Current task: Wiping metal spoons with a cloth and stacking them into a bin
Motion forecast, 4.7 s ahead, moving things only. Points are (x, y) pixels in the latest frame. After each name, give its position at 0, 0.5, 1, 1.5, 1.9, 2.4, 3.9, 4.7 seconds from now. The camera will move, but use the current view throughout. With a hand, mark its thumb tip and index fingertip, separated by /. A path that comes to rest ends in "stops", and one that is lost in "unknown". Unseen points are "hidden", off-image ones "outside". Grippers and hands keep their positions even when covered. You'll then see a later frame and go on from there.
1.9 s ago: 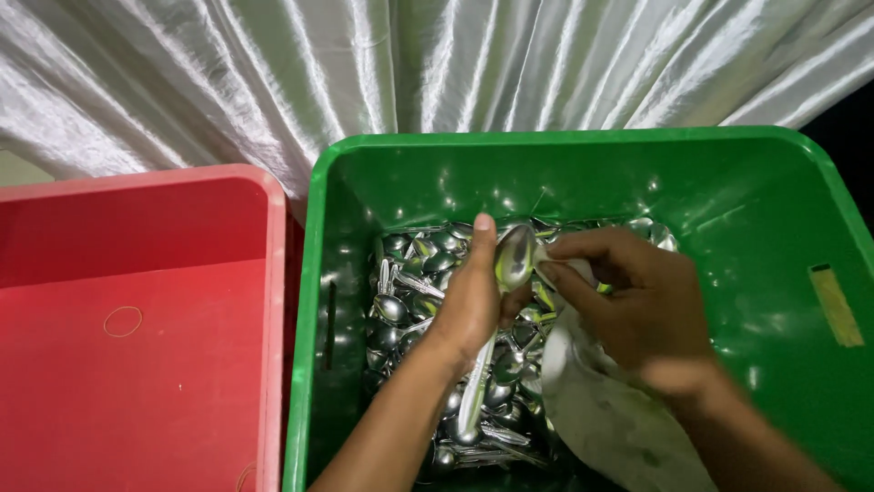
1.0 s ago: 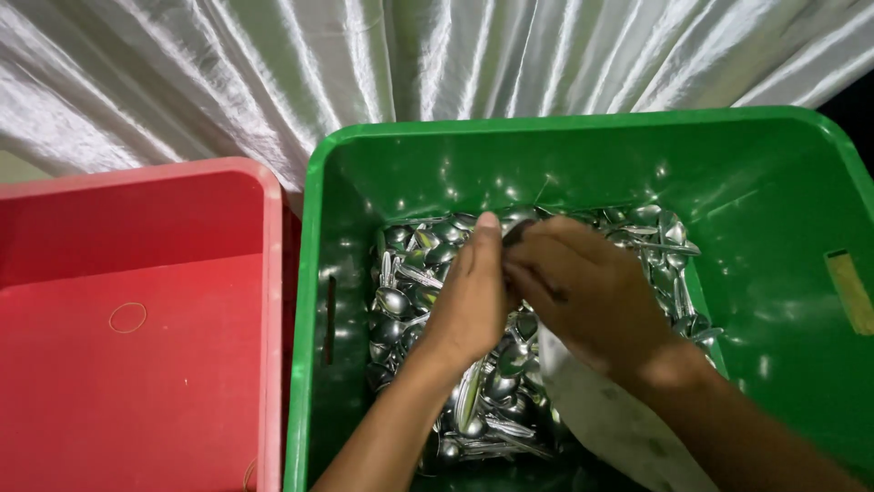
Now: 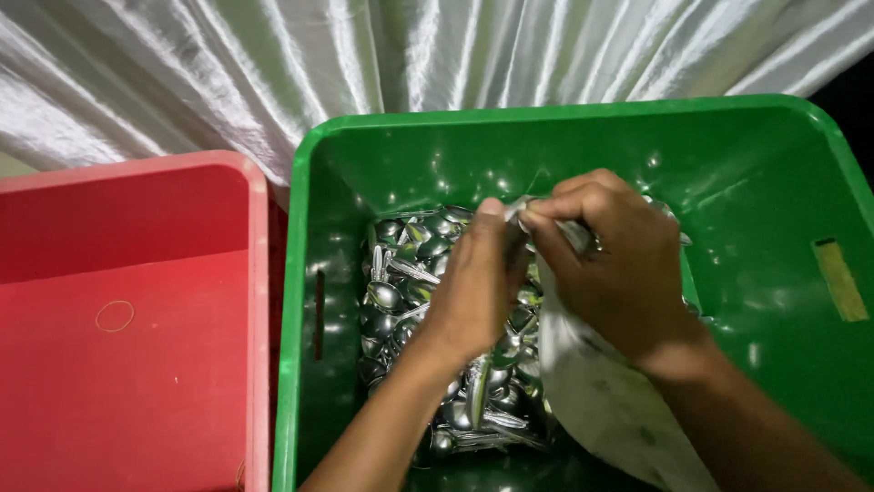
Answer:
stack of metal spoons: (498, 314) (497, 316) (499, 318) (494, 317) (455, 285) (461, 283) (498, 316) (502, 315)
stained white cloth: (608, 390) (616, 392) (620, 390) (611, 389) (623, 372) (623, 395) (605, 406) (605, 406)
metal spoon: hidden hidden hidden hidden hidden hidden (545, 303) (507, 311)
left hand: (508, 230)/(529, 240) (486, 202)/(523, 267) (497, 206)/(527, 270) (503, 222)/(532, 263) (444, 181)/(517, 214) (450, 179)/(518, 209) (491, 202)/(543, 259) (493, 209)/(527, 251)
right hand: (528, 219)/(548, 215) (516, 228)/(525, 229) (524, 244)/(520, 240) (530, 262)/(525, 256) (614, 209)/(617, 205) (568, 279)/(588, 240) (523, 235)/(536, 267) (524, 242)/(521, 223)

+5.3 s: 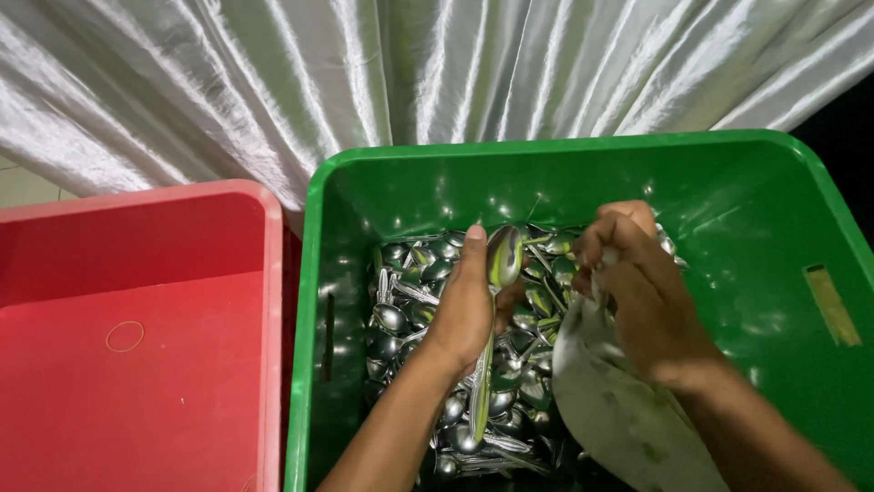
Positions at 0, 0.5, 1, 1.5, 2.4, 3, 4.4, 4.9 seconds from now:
stack of metal spoons: (490, 328) (506, 343) (496, 340) (498, 347) (491, 344) (484, 346) (491, 354) (493, 357)
stained white cloth: (621, 403) (604, 408) (607, 422) (611, 417) (617, 418) (615, 416) (610, 423) (606, 420)
left hand: (473, 231)/(526, 267) (495, 238)/(538, 275) (490, 239)/(540, 258) (496, 235)/(539, 275) (497, 236)/(541, 265) (499, 235)/(548, 255) (499, 235)/(554, 261) (506, 238)/(554, 271)
right hand: (603, 277)/(590, 269) (543, 262)/(548, 250) (527, 298)/(511, 279) (527, 260)/(536, 248) (536, 259)/(543, 252) (534, 257)/(549, 255) (524, 308)/(528, 296) (534, 276)/(538, 280)

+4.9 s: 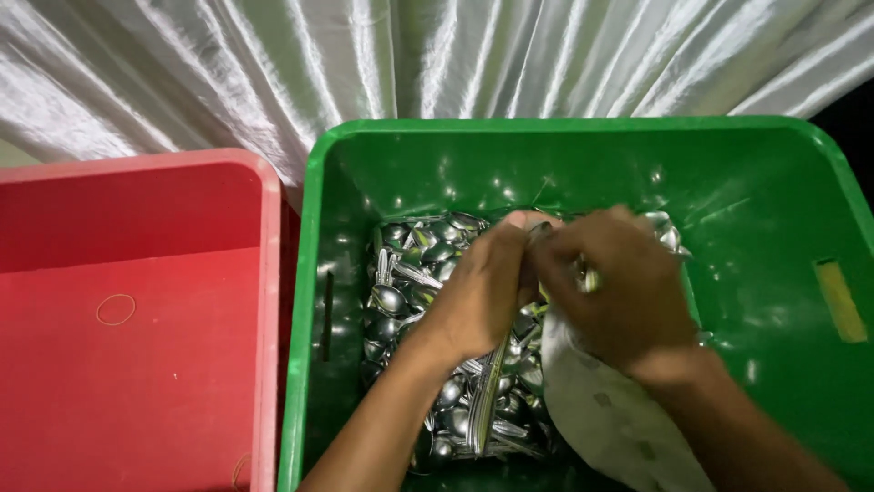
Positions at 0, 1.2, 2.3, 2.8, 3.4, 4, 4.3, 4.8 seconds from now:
stack of metal spoons: (500, 342) (509, 349) (456, 295) (458, 292) (483, 328) (496, 333) (459, 304) (468, 306)
stained white cloth: (615, 410) (610, 410) (597, 421) (597, 421) (597, 421) (597, 421) (597, 421) (570, 421)
metal spoon: hidden hidden hidden (537, 324) (507, 323) (502, 337) hidden hidden
left hand: (519, 218)/(567, 255) (530, 228)/(559, 274) (448, 189)/(506, 206) (449, 186)/(509, 211) (504, 208)/(539, 271) (522, 218)/(534, 285) (454, 188)/(504, 238) (456, 187)/(510, 232)
right hand: (546, 259)/(550, 264) (545, 240)/(558, 246) (533, 323)/(515, 303) (542, 285)/(524, 281) (556, 261)/(545, 252) (539, 253)/(549, 242) (541, 333)/(539, 321) (506, 452)/(502, 433)

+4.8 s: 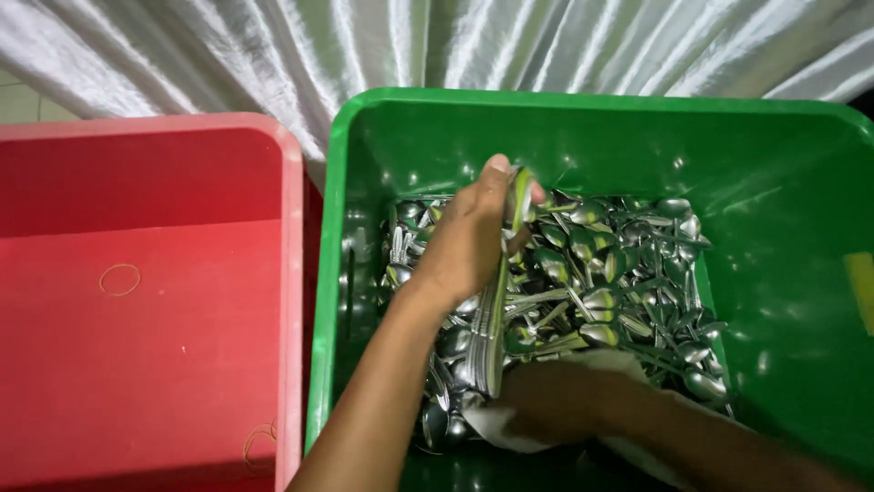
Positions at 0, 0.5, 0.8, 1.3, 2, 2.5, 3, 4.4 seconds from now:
stack of metal spoons: (497, 283) (515, 303) (530, 315) (531, 313) (532, 309) (525, 313) (529, 315) (533, 311)
stained white cloth: (587, 403) (657, 368) (660, 373) (658, 388) (689, 393) (689, 389) (693, 391) (683, 391)
left hand: (492, 159)/(542, 209) (529, 188)/(565, 247) (552, 206)/(557, 275) (540, 196)/(580, 237) (539, 200)/(549, 226) (531, 198)/(541, 249) (540, 192)/(566, 239) (549, 193)/(558, 244)
right hand: (520, 432)/(515, 414) (637, 270)/(596, 236) (583, 273)/(595, 213) (568, 252)/(565, 234) (557, 262)/(559, 247) (553, 269)/(552, 250) (545, 271)/(555, 253) (563, 280)/(564, 253)

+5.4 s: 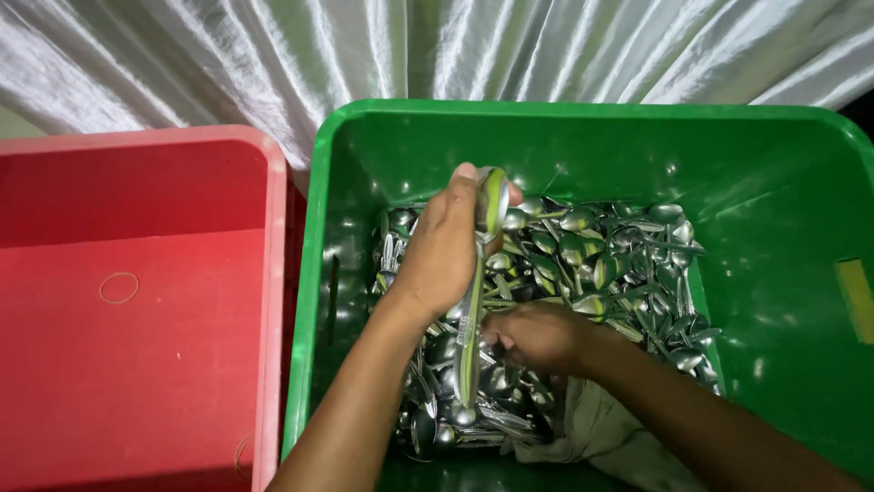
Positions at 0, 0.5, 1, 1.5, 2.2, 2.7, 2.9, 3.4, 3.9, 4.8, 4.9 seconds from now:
stack of metal spoons: (475, 284) (496, 292) (532, 317) (523, 329) (493, 286) (549, 337) (547, 338) (538, 335) (523, 326) (536, 337) (523, 334)
stained white cloth: (601, 435) (601, 435) (601, 435) (601, 435) (623, 414) (653, 402) (666, 403) (666, 404) (641, 401) (657, 405) (660, 409)
metal spoon: hidden (577, 294) (544, 320) (528, 334) hidden hidden hidden hidden hidden hidden hidden
left hand: (457, 166)/(525, 209) (487, 178)/(539, 210) (525, 197)/(569, 230) (532, 195)/(565, 254) (463, 159)/(527, 203) (558, 220)/(572, 271) (548, 213)/(567, 270) (542, 211)/(579, 255) (518, 198)/(557, 225) (536, 210)/(539, 283) (531, 204)/(540, 276)
right hand: (511, 361)/(499, 344) (577, 243)/(589, 203) (550, 249)/(560, 260) (562, 240)/(534, 287) (588, 362)/(550, 321) (582, 275)/(588, 246) (571, 255)/(582, 239) (548, 282)/(551, 267) (535, 270)/(539, 250) (556, 262)/(570, 252) (542, 299)/(548, 287)

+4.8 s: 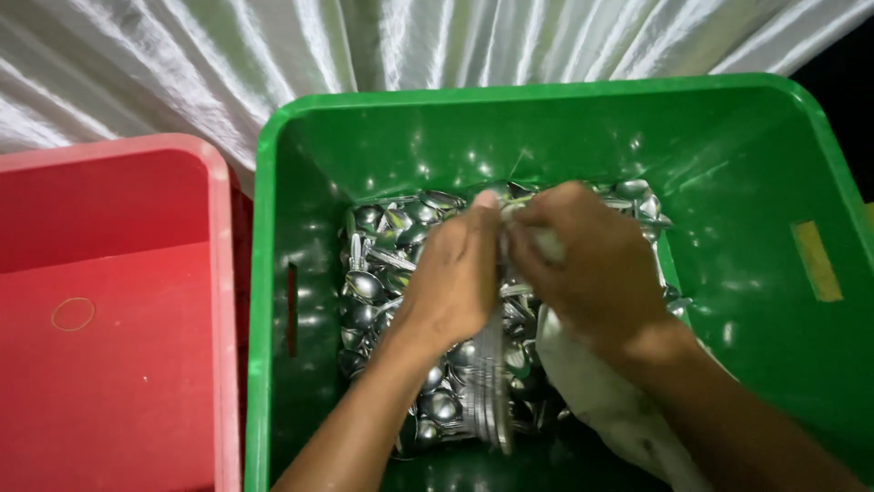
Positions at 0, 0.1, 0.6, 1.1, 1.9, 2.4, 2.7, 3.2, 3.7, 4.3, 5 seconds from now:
stack of metal spoons: (492, 328) (478, 327) (478, 328) (482, 335) (472, 334) (433, 297) (436, 301) (431, 303) (429, 295) (481, 336) (501, 340)
stained white cloth: (601, 390) (601, 394) (592, 396) (584, 393) (584, 395) (575, 417) stops
metal spoon: hidden hidden hidden hidden hidden hidden hidden hidden hidden (534, 335) (512, 341)
left hand: (481, 198)/(492, 272) (473, 193)/(494, 266) (481, 202)/(487, 265) (489, 206)/(511, 275) (479, 210)/(492, 268) (403, 169)/(469, 224) (416, 162)/(474, 228) (426, 154)/(470, 243) (397, 161)/(472, 216) (486, 197)/(528, 275) (528, 215)/(551, 283)
right hand: (508, 250)/(520, 239) (494, 289)/(499, 277) (500, 292)/(505, 272) (505, 287)/(519, 273) (512, 288)/(512, 271) (528, 353)/(517, 355) (516, 360)/(507, 380) (525, 330)/(521, 336) (660, 253)/(637, 235) (550, 274)/(546, 249) (526, 252)/(530, 233)

